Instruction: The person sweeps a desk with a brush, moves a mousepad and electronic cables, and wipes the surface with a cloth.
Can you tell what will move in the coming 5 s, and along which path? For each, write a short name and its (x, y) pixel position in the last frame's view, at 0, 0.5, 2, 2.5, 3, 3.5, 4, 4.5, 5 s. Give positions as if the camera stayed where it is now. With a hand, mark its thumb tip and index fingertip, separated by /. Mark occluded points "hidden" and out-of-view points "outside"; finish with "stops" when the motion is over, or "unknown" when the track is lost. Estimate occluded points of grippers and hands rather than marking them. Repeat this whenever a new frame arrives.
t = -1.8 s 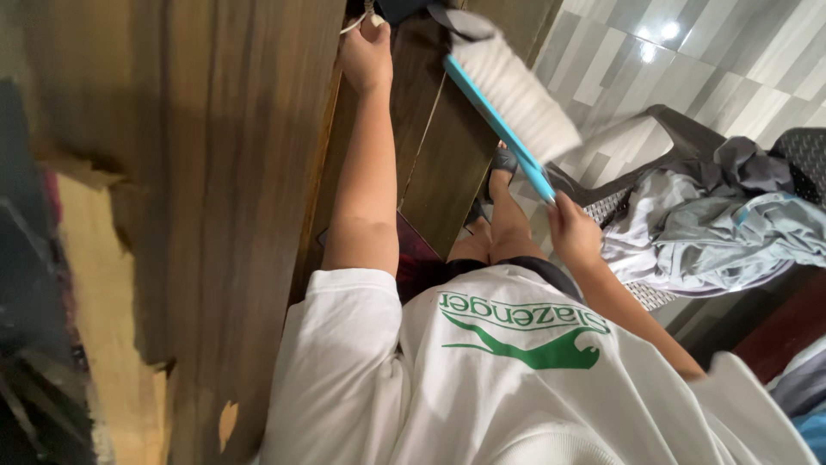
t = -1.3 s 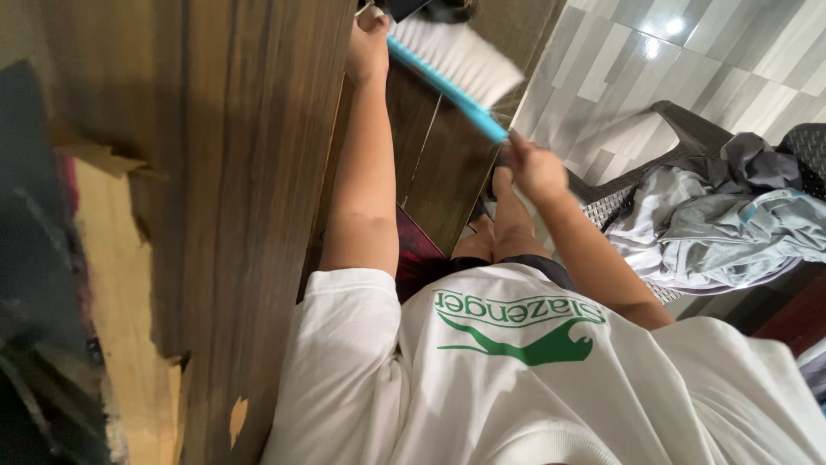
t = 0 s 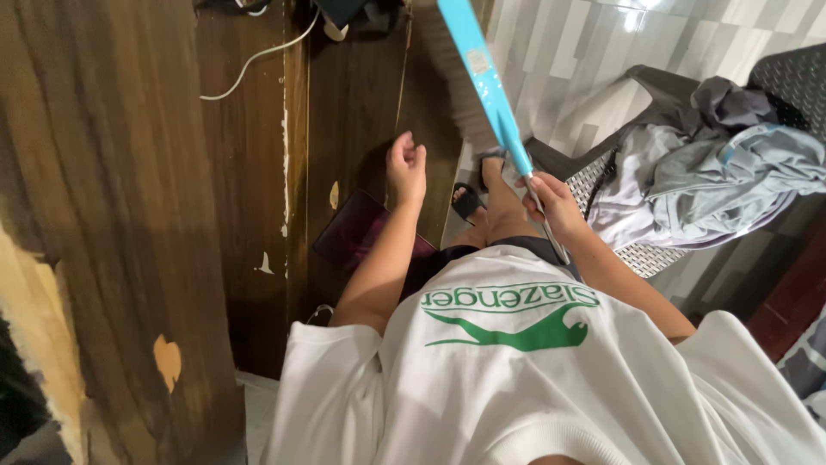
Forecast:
blue hand brush with white bristles: (488, 93) (412, 135) (472, 27) (489, 12) (501, 34) (554, 77) (519, 80) (408, 50) (301, 46)
left hand: (422, 148)/(409, 134) (420, 161)/(413, 165) (431, 125)/(434, 125) (434, 129)/(437, 128) (437, 132)/(439, 131) (447, 148)/(447, 143) (421, 165)/(419, 159) (416, 176)/(417, 171) (359, 152)/(356, 145)
right hand: (540, 179)/(526, 185) (499, 183)/(495, 186) (490, 99)/(477, 110) (495, 82)/(489, 89) (519, 114)/(525, 114) (539, 169)/(532, 170) (509, 153)/(502, 155) (443, 103)/(437, 95) outside

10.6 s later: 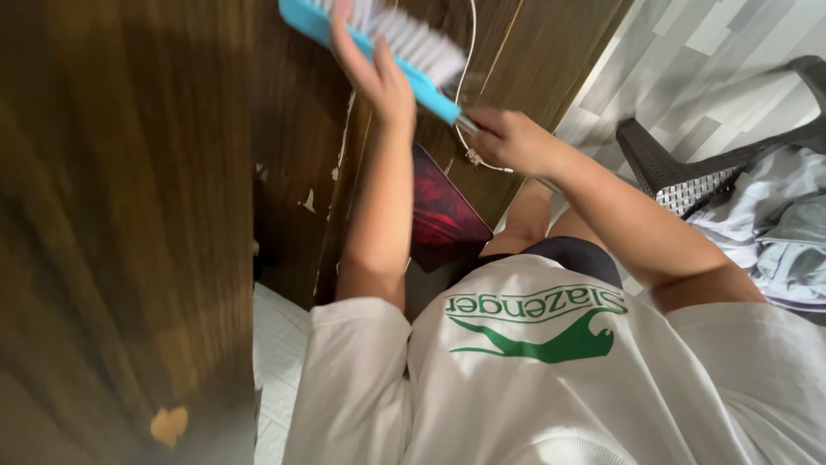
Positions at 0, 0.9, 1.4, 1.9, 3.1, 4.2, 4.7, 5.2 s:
blue hand brush with white bristles: (394, 62) (373, 105) (365, 123) (278, 152) (277, 109) (326, 86) (330, 93) (484, 96)
red and black mousepad: (432, 213) (409, 166) (382, 142) (344, 181) stops
left hand: (379, 44)/(345, 13) (417, 187)/(378, 191) (391, 144)/(389, 128) (306, 180)/(283, 172) (275, 176)/(266, 158) (324, 137)/(312, 122) (338, 136)/(328, 121) (378, 192)/(356, 188)

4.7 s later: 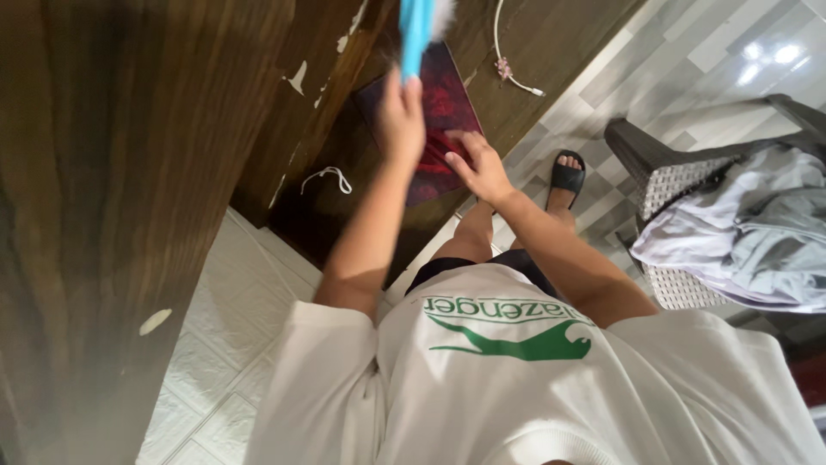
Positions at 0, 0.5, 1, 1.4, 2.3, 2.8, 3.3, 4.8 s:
blue hand brush with white bristles: (418, 32) (562, 87) (444, 118) (430, 126) (478, 92) (311, 119) (501, 64) (530, 79)
red and black mousepad: (429, 123) (429, 123) (389, 126) (413, 193) (393, 134) (430, 213) (421, 139) (390, 196)
long white charging cable: (499, 54) (499, 54) (499, 54) (499, 54) (499, 54) (499, 54) (499, 54) (466, 33)
short white looped cord: (328, 176) (328, 176) (328, 176) (328, 176) (302, 99) (388, 153) (336, 132) (355, 236)
left hand: (413, 80)/(401, 61) (411, 151)/(390, 141) (399, 153)/(395, 146) (400, 177)/(403, 156) (339, 105)/(336, 108) (393, 192)/(405, 194) (354, 153)/(359, 147) (442, 55)/(443, 53)
right hand: (450, 158)/(450, 135) (546, 171)/(538, 161) (513, 196)/(514, 185) (505, 204)/(499, 207) (506, 174)/(496, 173) (389, 163)/(389, 160) (513, 154)/(517, 148) (573, 176)/(576, 171)

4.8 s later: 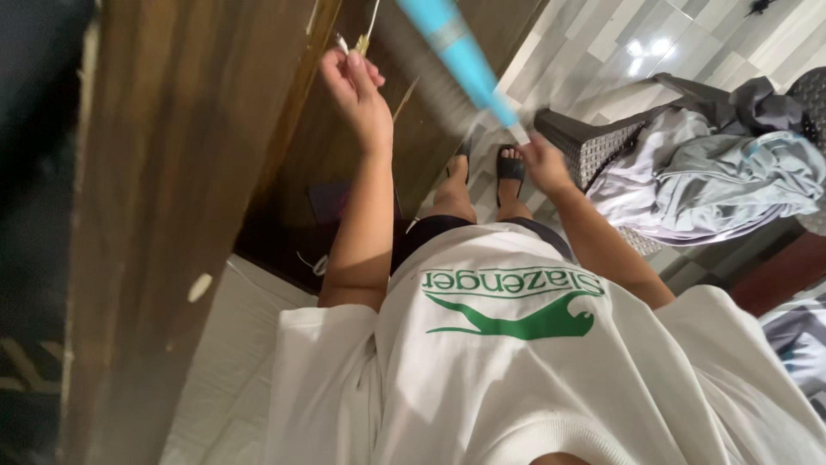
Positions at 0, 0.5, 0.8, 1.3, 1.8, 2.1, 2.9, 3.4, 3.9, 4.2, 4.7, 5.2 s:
blue hand brush with white bristles: (458, 58) (427, 54) (489, 14) (476, 22) (444, 102) (571, 52) outside outside (447, 89) (528, 70) (586, 62) (457, 102)
long white charging cable: (370, 26) (420, 9) (430, 18) (425, 20) (401, 13) (409, 14) outside outside outside (312, 16) (340, 71) hidden
left hand: (356, 54)/(357, 51) (368, 58)/(372, 60) (383, 75)/(384, 76) (389, 77)/(389, 72) (374, 67)/(375, 64) (384, 75)/(383, 72) (422, 87)/(418, 79) (423, 82)/(419, 75) (353, 26)/(341, 8) (338, 41)/(326, 28) (399, 94)/(366, 71) (395, 189)/(368, 174)
right hand: (524, 146)/(526, 140) (488, 153)/(479, 162) (494, 103)/(487, 109) (482, 113)/(478, 122) (506, 201)/(504, 202) (571, 142)/(572, 141) (552, 43)/(561, 31) (571, 87)/(590, 66) (509, 201)/(513, 189) (547, 162)/(551, 154) (573, 151)/(573, 151) (512, 170)/(508, 170)

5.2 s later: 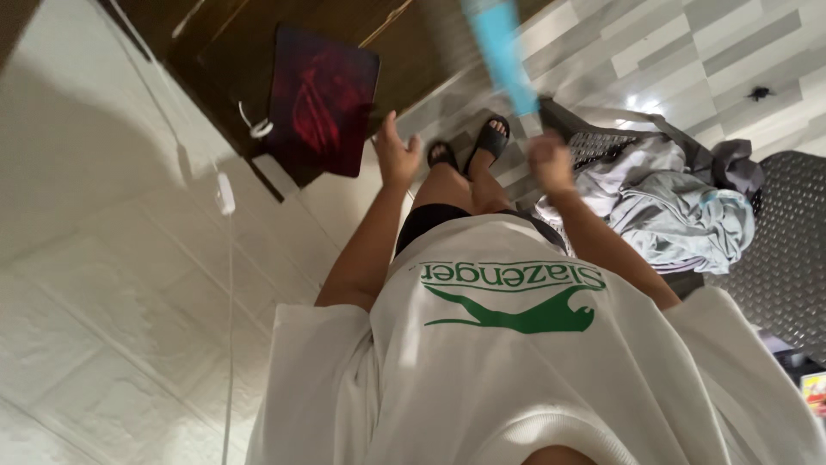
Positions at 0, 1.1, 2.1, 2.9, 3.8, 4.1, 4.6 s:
blue hand brush with white bristles: (501, 58) (301, 78) (645, 4) outside outside outside (569, 3)
red and black mousepad: (321, 101) (344, 99) (465, 85) outside outside outside outside
left hand: (416, 135)/(392, 111) (387, 138)/(374, 111) (439, 69)/(446, 38) (490, 92)/(485, 76) outside (462, 57)/(458, 28) (496, 134)/(489, 89)
right hand: (537, 141)/(532, 141) (415, 118)/(415, 108) (610, 90)/(602, 90) (585, 95)/(589, 85) (573, 102)/(571, 93) (593, 109)/(596, 101) (583, 137)/(595, 125)

